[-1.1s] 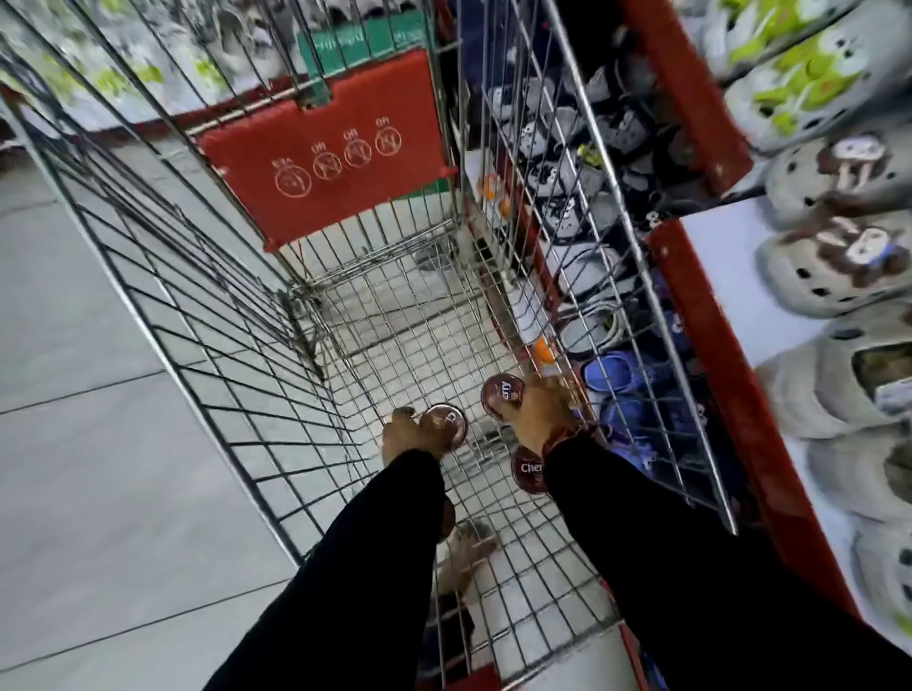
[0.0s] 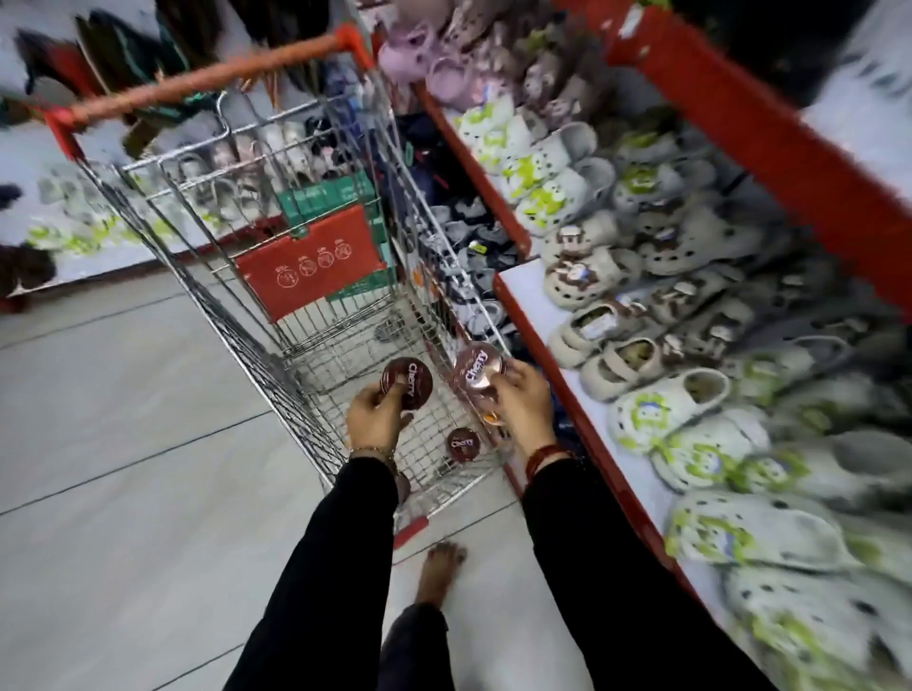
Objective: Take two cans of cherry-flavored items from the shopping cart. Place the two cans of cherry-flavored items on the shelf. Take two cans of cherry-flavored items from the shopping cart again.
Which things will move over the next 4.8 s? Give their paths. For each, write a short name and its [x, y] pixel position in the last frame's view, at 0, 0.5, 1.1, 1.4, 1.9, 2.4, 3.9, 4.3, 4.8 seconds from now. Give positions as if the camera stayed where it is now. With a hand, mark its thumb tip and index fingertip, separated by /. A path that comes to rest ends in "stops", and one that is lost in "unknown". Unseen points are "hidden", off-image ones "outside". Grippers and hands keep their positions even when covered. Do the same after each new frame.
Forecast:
round maroon Cherry tin: [406, 383] [857, 374] outside outside outside stops
round maroon Cherry tin: [480, 369] outside outside outside outside stops
round maroon Cherry tin: [400, 487] hidden hidden hidden hidden hidden hidden [399, 451] [444, 396]
round maroon Cherry tin: [462, 445] hidden hidden hidden hidden hidden [456, 443] [449, 428] [513, 379]
left hand: [406, 382]/[403, 385] [755, 337]/[758, 340] outside outside outside outside [393, 465]/[392, 459] [399, 440]/[383, 455] [449, 389]/[443, 407]
right hand: [495, 376]/[503, 363] outside outside outside outside outside [444, 438]/[465, 427] [450, 426]/[464, 424] [530, 389]/[523, 392]

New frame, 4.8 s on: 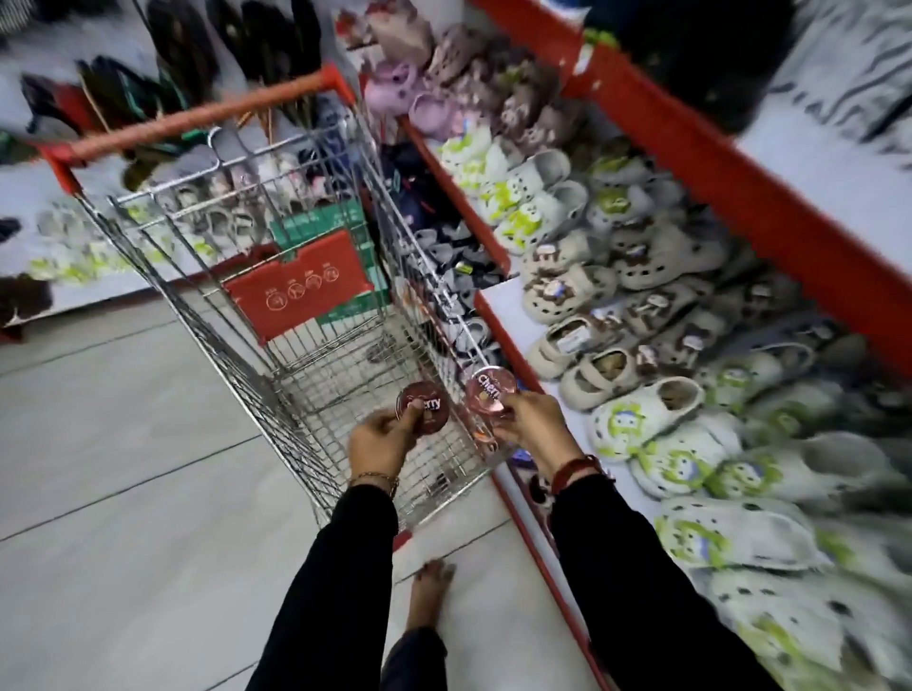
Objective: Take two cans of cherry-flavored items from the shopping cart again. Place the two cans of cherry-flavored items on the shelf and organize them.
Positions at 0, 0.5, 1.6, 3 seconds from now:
round maroon Cherry tin: [422, 407] [887, 386] outside outside
round maroon Cherry tin: [490, 390] outside outside outside
left hand: [427, 401]/[422, 418] [881, 372]/[845, 391] outside outside
right hand: [506, 399]/[499, 402] outside outside outside

